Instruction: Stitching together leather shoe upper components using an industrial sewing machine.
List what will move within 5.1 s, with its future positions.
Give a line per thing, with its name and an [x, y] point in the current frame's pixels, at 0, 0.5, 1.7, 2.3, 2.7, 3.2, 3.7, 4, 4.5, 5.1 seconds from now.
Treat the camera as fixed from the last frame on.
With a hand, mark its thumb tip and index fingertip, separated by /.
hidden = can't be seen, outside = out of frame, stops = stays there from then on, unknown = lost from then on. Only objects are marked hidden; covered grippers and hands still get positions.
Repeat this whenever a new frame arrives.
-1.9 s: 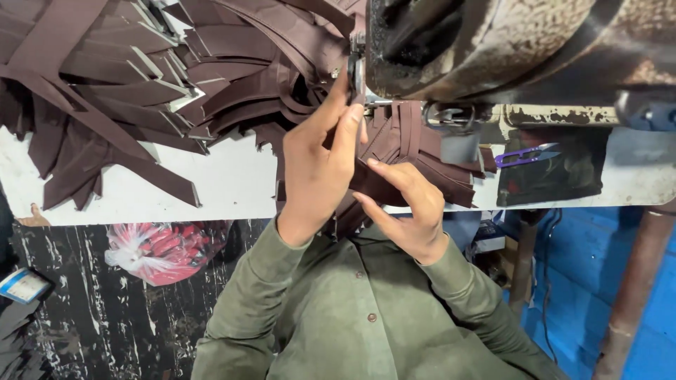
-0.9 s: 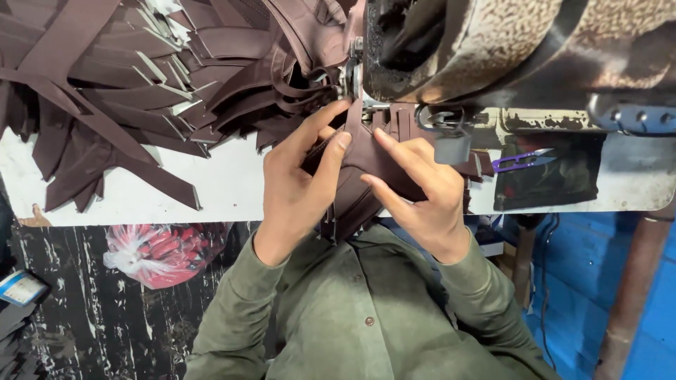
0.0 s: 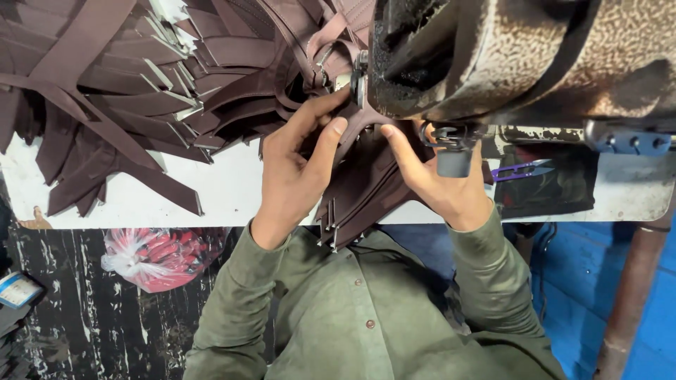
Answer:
brown Y-shaped leather upper: [362, 117] [358, 123] [347, 59] [345, 51] [348, 52] [376, 118] [374, 120] [382, 106] [354, 52] [333, 60]
left hand: [339, 122]/[342, 93] [347, 128]/[345, 100] [357, 103]/[361, 87] [352, 87]/[355, 69] [341, 96]/[342, 46] [365, 109]/[358, 87] [355, 121]/[351, 81] [358, 92]/[376, 44] [362, 143]/[358, 138] [387, 166]/[380, 145]
right hand: [402, 139]/[396, 119] [355, 175]/[374, 124] [433, 134]/[413, 105] [442, 127]/[422, 99] [432, 126]/[421, 98] [380, 165]/[383, 158] [386, 156]/[389, 151] [384, 144]/[396, 149] [385, 139]/[385, 133] [426, 218]/[435, 184]

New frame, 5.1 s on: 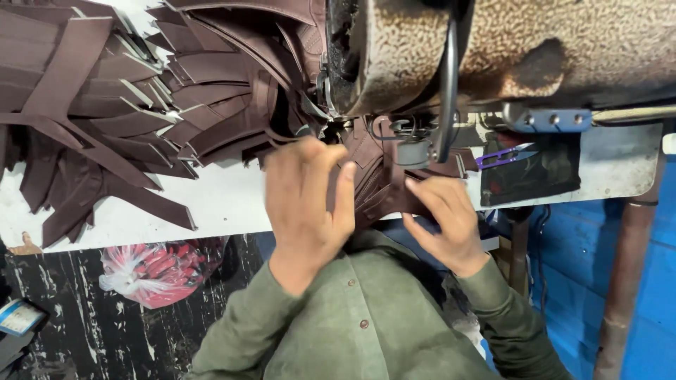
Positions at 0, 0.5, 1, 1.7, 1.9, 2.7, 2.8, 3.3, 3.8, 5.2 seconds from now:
brown Y-shaped leather upper: [397, 192] [341, 200] [331, 170] [318, 127] [312, 120] [312, 130] [315, 128] [319, 122] [281, 67] [322, 129]
left hand: [351, 166]/[341, 147] [328, 144]/[317, 102] [317, 143]/[310, 105] [302, 123]/[302, 95] [301, 128]/[303, 98] [305, 104]/[304, 85] [305, 101]/[305, 83] [303, 84]/[308, 57] [306, 102]/[312, 83] [322, 144]/[304, 89]
right hand: [404, 214]/[408, 181] [341, 219]/[354, 184] [340, 193]/[349, 146] [350, 142]/[357, 113] [354, 137]/[362, 116] [340, 154]/[342, 110] [342, 149]/[342, 109] [353, 137]/[353, 112] [407, 132]/[384, 116] [351, 172]/[348, 166]

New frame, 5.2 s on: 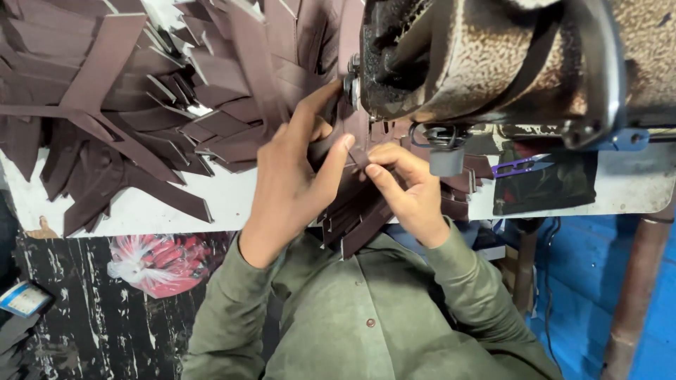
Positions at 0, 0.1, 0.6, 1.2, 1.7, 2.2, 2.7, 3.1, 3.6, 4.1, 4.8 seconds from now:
brown Y-shaped leather upper: [354, 127] [352, 128] [365, 117] [341, 74] [321, 61] [299, 65] [254, 72] stops
brown Y-shaped leather upper: hidden hidden hidden hidden [406, 181] [395, 210] [363, 193] [361, 162] [357, 124] [344, 122] [354, 125]
left hand: [347, 141]/[332, 85] [346, 149]/[324, 95] [342, 119]/[335, 66] [357, 150]/[351, 144] [351, 109]/[344, 107] [332, 140]/[320, 121] [349, 123]/[339, 77] [338, 135]/[332, 97] [331, 124]/[331, 97] [331, 128]/[331, 98] [324, 97]/[329, 74]
right hand: [370, 171]/[367, 165] [373, 169]/[372, 166] [374, 151]/[383, 149] [365, 135]/[376, 142] [401, 196]/[418, 160] [404, 222]/[412, 193] [353, 209]/[369, 175] [359, 186]/[373, 141] [375, 147]/[382, 114] [354, 161]/[371, 116] [367, 144]/[369, 114]

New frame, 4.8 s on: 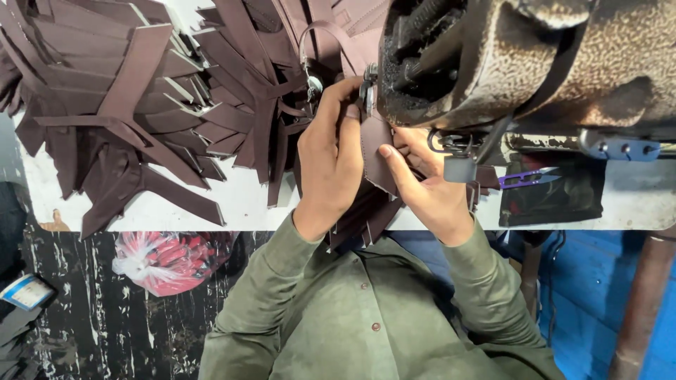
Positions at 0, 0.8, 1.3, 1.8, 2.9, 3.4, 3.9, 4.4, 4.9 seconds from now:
brown Y-shaped leather upper: [375, 135] [339, 78] [340, 64] [382, 131] [363, 94] [358, 76] [318, 102] [274, 98] [274, 98]
brown Y-shaped leather upper: hidden hidden hidden hidden hidden hidden [412, 182] [373, 206] [376, 169]
left hand: [350, 107]/[356, 86] [358, 110]/[362, 97] [349, 107]/[351, 78] [364, 131]/[362, 93] [361, 121]/[353, 107] [369, 136]/[364, 135] [364, 166]/[348, 154] [363, 149]/[359, 105] [356, 147]/[353, 110]
right hand: [385, 155]/[389, 125] [443, 140]/[428, 113] [434, 136]/[425, 112] [376, 174]/[373, 172] [375, 154]/[378, 148] [402, 159]/[410, 140] [418, 195]/[430, 172] [363, 225]/[383, 191] [378, 194]/[394, 149]

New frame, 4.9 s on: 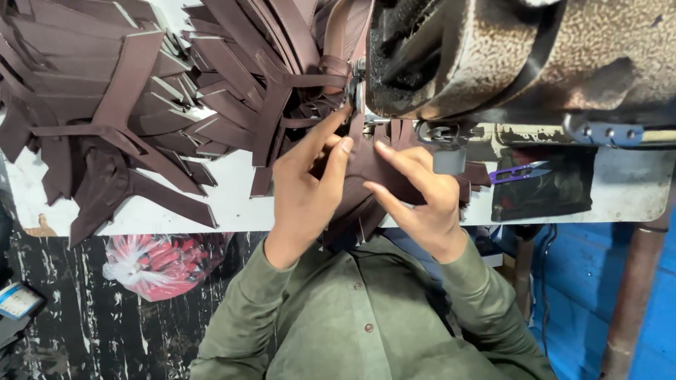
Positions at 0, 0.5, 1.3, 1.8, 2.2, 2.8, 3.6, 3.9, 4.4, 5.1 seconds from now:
brown Y-shaped leather upper: [367, 164] [364, 128] [342, 132] [365, 128] [365, 125] [320, 67] [331, 57] [329, 71] [364, 127] [349, 61]
left hand: [346, 143]/[341, 105] [340, 126]/[343, 98] [336, 134]/[338, 103] [346, 106]/[346, 82] [341, 83]/[340, 46] [344, 101]/[341, 87] [346, 118]/[346, 76] [332, 83]/[344, 39] [350, 142]/[334, 100] [366, 147]/[355, 146]
right hand: [370, 189]/[384, 143] [378, 153]/[389, 121] [345, 180]/[363, 127] [373, 154]/[378, 114] [396, 149]/[394, 123] [410, 129]/[408, 117] [390, 144]/[391, 139] [361, 154]/[346, 139] [383, 162]/[385, 155] [375, 140]/[382, 142]

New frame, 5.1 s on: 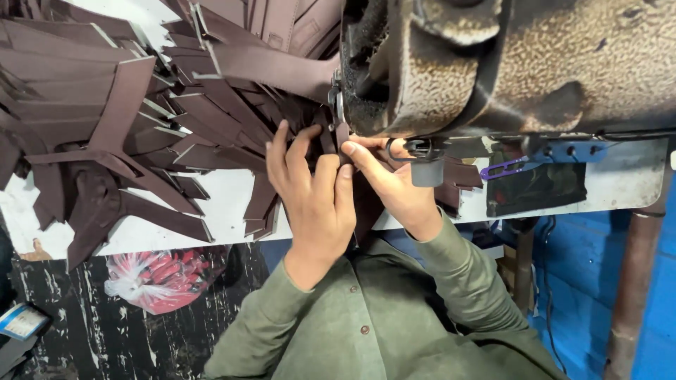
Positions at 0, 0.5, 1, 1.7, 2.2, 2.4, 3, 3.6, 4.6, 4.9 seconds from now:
brown Y-shaped leather upper: [317, 82] [297, 89] [244, 120] stops
brown Y-shaped leather upper: hidden [388, 182] [368, 221] [348, 176] [345, 140] [343, 131] [329, 141] [342, 133] [293, 86] [291, 76]
left hand: [345, 161]/[335, 160] [338, 141]/[326, 127] [359, 182]/[356, 147] [325, 151]/[316, 111] [325, 144]/[318, 113] [321, 138]/[316, 105] [317, 136]/[317, 107] [316, 112]/[320, 95] [316, 111]/[318, 100] [311, 106]/[316, 94]
right hand: [356, 151]/[364, 152] [385, 180]/[401, 148] [357, 232]/[364, 199] [350, 199]/[359, 154] [362, 164]/[369, 135] [387, 150]/[363, 140] [328, 185]/[341, 130] [359, 155]/[363, 134] [405, 133]/[389, 107] [414, 138]/[389, 112]

